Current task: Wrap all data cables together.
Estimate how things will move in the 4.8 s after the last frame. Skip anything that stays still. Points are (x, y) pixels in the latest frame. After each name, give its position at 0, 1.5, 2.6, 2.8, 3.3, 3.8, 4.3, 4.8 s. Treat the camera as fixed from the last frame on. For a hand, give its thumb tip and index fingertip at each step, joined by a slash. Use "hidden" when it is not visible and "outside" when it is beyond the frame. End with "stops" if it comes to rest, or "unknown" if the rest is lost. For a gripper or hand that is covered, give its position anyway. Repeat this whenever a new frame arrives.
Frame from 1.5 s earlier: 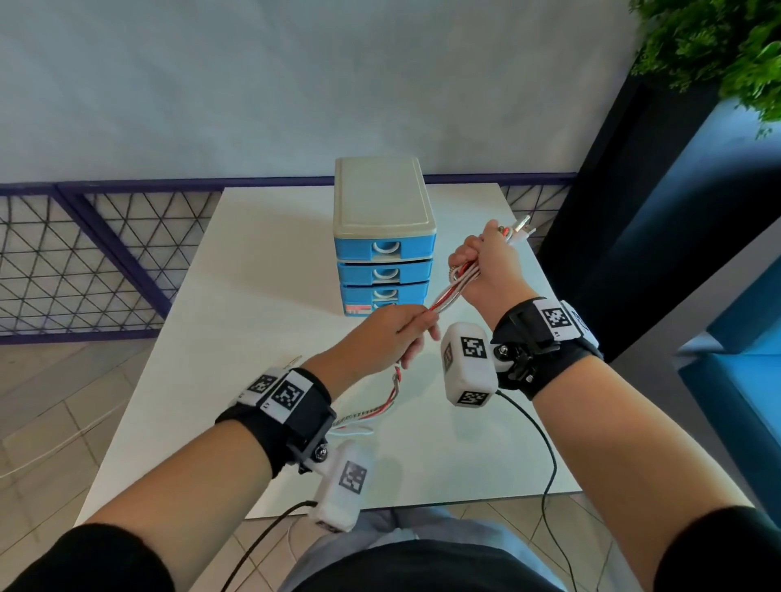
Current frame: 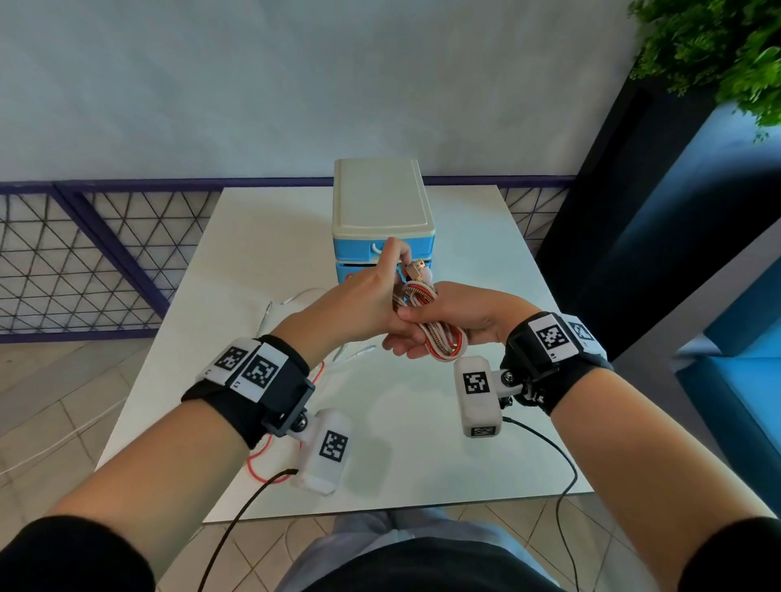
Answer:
bundle of red and white data cables: (430, 320) (411, 294) (401, 294) (409, 296) (425, 298) (417, 292) (425, 297) (419, 292)
left hand: (427, 335)/(406, 270) (350, 306)/(361, 315) (335, 297)/(336, 302) (342, 264)/(354, 267) (398, 299)/(394, 322) (383, 292)/(376, 323) (387, 270)/(381, 297) (420, 273)/(412, 291)
right hand: (398, 315)/(388, 326) (420, 297)/(435, 303) (415, 286)/(424, 306) (405, 294)/(420, 312) (398, 297)/(412, 316) (401, 295)/(412, 308) (403, 262)/(403, 287) (431, 243)/(381, 266)

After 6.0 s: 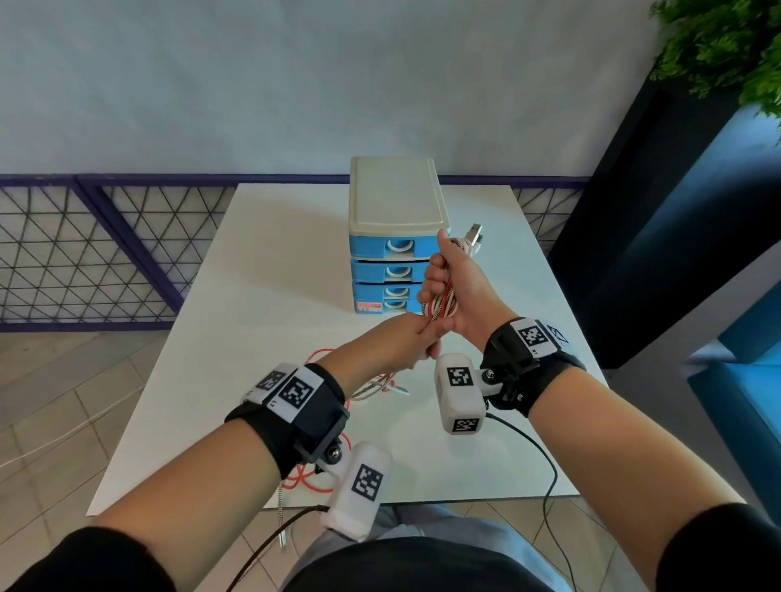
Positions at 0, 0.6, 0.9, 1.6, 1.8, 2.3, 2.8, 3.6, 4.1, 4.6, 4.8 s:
bundle of red and white data cables: (443, 300) (445, 294) (452, 297) (435, 312) (433, 313) (465, 287) (436, 300) (452, 298) (439, 305) (434, 293) (438, 289)
left hand: (453, 317)/(436, 355) (421, 321)/(411, 346) (402, 318)/(398, 352) (420, 304)/(400, 271) (425, 310)/(396, 265) (387, 287)/(372, 324) (389, 286)/(391, 330) (380, 301)/(365, 332) (411, 278)/(406, 302) (406, 338)/(386, 340) (427, 284)/(424, 297)
right hand: (440, 232)/(442, 265) (459, 222)/(460, 254) (467, 219)/(472, 249) (399, 265)/(382, 302) (391, 289)/(401, 316) (436, 262)/(444, 281) (405, 294)/(415, 312) (423, 292)/(426, 307) (419, 256)/(413, 300) (394, 268)/(397, 285) (405, 261)/(406, 277)

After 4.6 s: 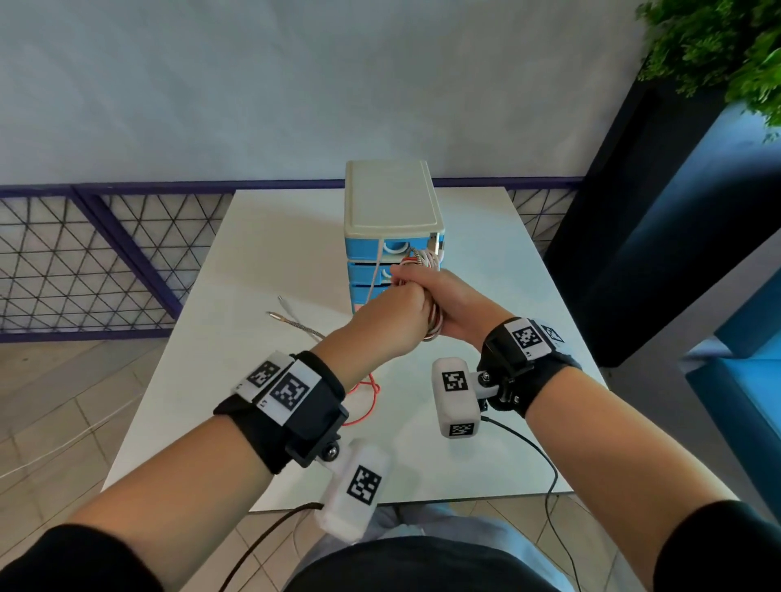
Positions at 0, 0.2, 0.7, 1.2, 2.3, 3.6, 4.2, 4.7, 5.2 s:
bundle of red and white data cables: (430, 293) (433, 289) (434, 284) (467, 282) (433, 313) (438, 300) (476, 265) (444, 305) (460, 301)
left hand: (403, 339)/(383, 341) (421, 284)/(419, 297) (438, 328)/(425, 353) (394, 324)/(385, 362) (407, 288)/(395, 284) (436, 297)/(450, 271) (403, 299)/(412, 323) (419, 302)/(401, 286) (368, 292)/(376, 294)
right hand: (389, 269)/(392, 286) (400, 262)/(401, 278) (432, 235)/(430, 256) (460, 228)/(467, 249) (397, 312)/(400, 310) (423, 258)/(409, 280) (462, 242)/(463, 248) (414, 292)/(398, 297) (427, 283)/(435, 290)

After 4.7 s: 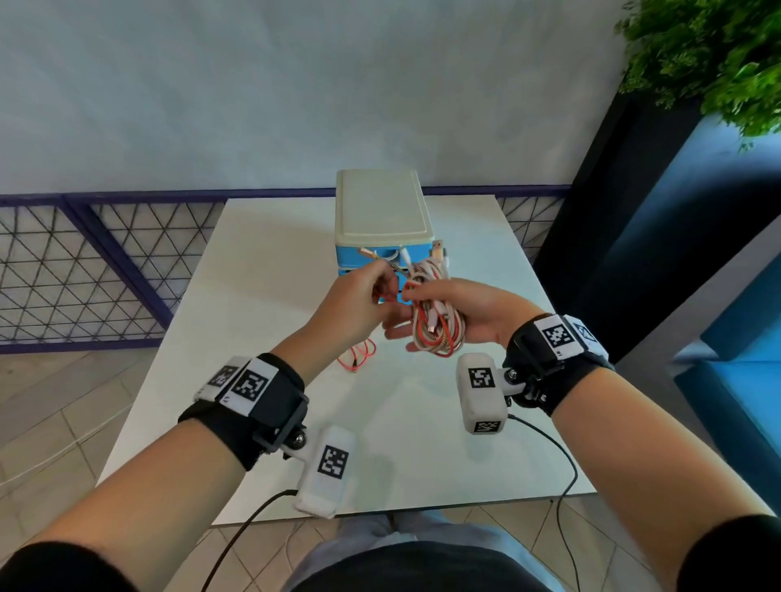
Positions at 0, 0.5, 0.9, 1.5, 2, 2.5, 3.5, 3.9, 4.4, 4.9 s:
bundle of red and white data cables: (433, 311) (449, 308) (429, 312) (455, 282) (435, 309) (441, 305) (459, 286) (436, 310) (450, 303) (432, 310)
left hand: (409, 308)/(391, 293) (358, 300)/(366, 301) (414, 294)/(419, 301) (400, 338)/(389, 359) (391, 272)/(387, 283) (395, 293)/(411, 295) (399, 341)/(388, 365) (392, 312)/(389, 320) (368, 286)/(376, 296) (425, 294)/(427, 303)
right hand: (403, 299)/(388, 304) (416, 290)/(424, 297) (414, 260)/(381, 283) (441, 262)/(444, 266) (413, 302)/(397, 300) (414, 283)/(415, 291) (444, 269)/(447, 269) (408, 306)/(404, 299) (424, 293)/(427, 293) (400, 271)/(386, 295)

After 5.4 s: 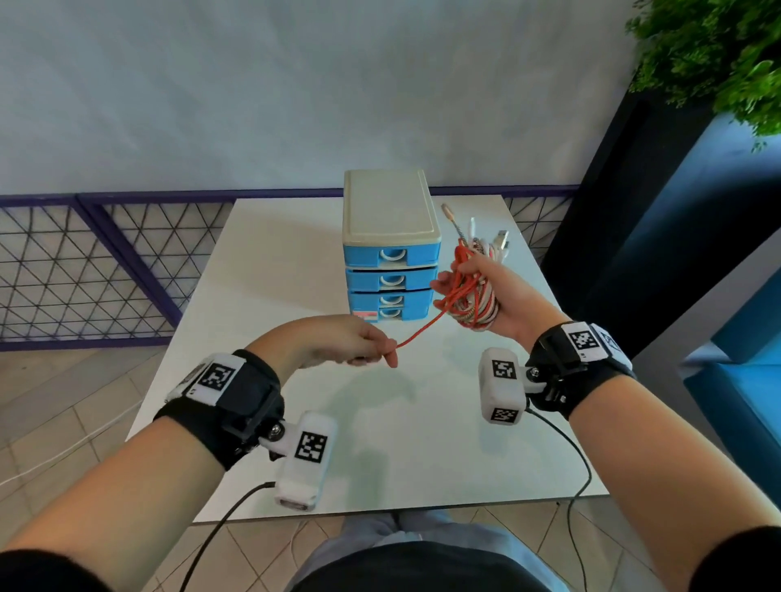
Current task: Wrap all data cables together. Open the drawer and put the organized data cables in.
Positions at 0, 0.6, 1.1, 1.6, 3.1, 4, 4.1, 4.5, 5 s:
bundle of red and white data cables: (473, 290) (457, 305) (436, 310) (472, 288) (395, 312) (386, 271) (390, 275) (409, 243) (404, 271)
blue plastic drawer with white handle: (392, 255) (392, 255) (392, 255) (392, 255) (392, 255) (389, 248) (386, 252) (396, 278) (390, 291)
left hand: (396, 345)/(394, 367) (366, 284)/(371, 303) (423, 297)/(425, 306) (390, 341)/(395, 349) (391, 311)/(394, 297) (360, 230)/(360, 241) (359, 237)/(364, 237) (373, 293)/(375, 239) (355, 250)/(370, 231)
right hand: (455, 270)/(447, 270) (434, 302)/(436, 300) (405, 280)/(402, 300) (455, 264)/(452, 266) (397, 343)/(407, 283) (398, 284)/(397, 266) (407, 290)/(402, 275) (427, 268)/(424, 250) (429, 275)/(436, 271)

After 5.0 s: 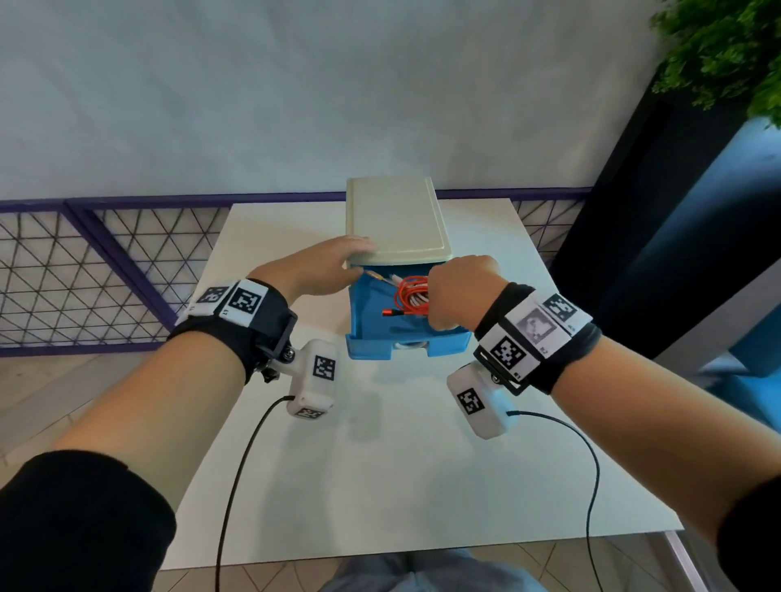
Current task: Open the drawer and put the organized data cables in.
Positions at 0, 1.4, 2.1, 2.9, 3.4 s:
bundle of red and white data cables: (414, 295) (383, 288) (388, 295) (395, 287) (400, 278)
blue plastic drawer with white handle: (404, 320) (404, 320) (401, 328) (395, 315) (400, 300)
left hand: (359, 270)/(376, 248) (373, 289)/(376, 274) (390, 344)/(377, 249) (399, 327)/(377, 267) (395, 299)/(379, 258)
right hand: (441, 300)/(449, 296) (384, 294)/(410, 252) (391, 294)/(402, 284) (386, 281)/(405, 250) (398, 279)/(406, 254)

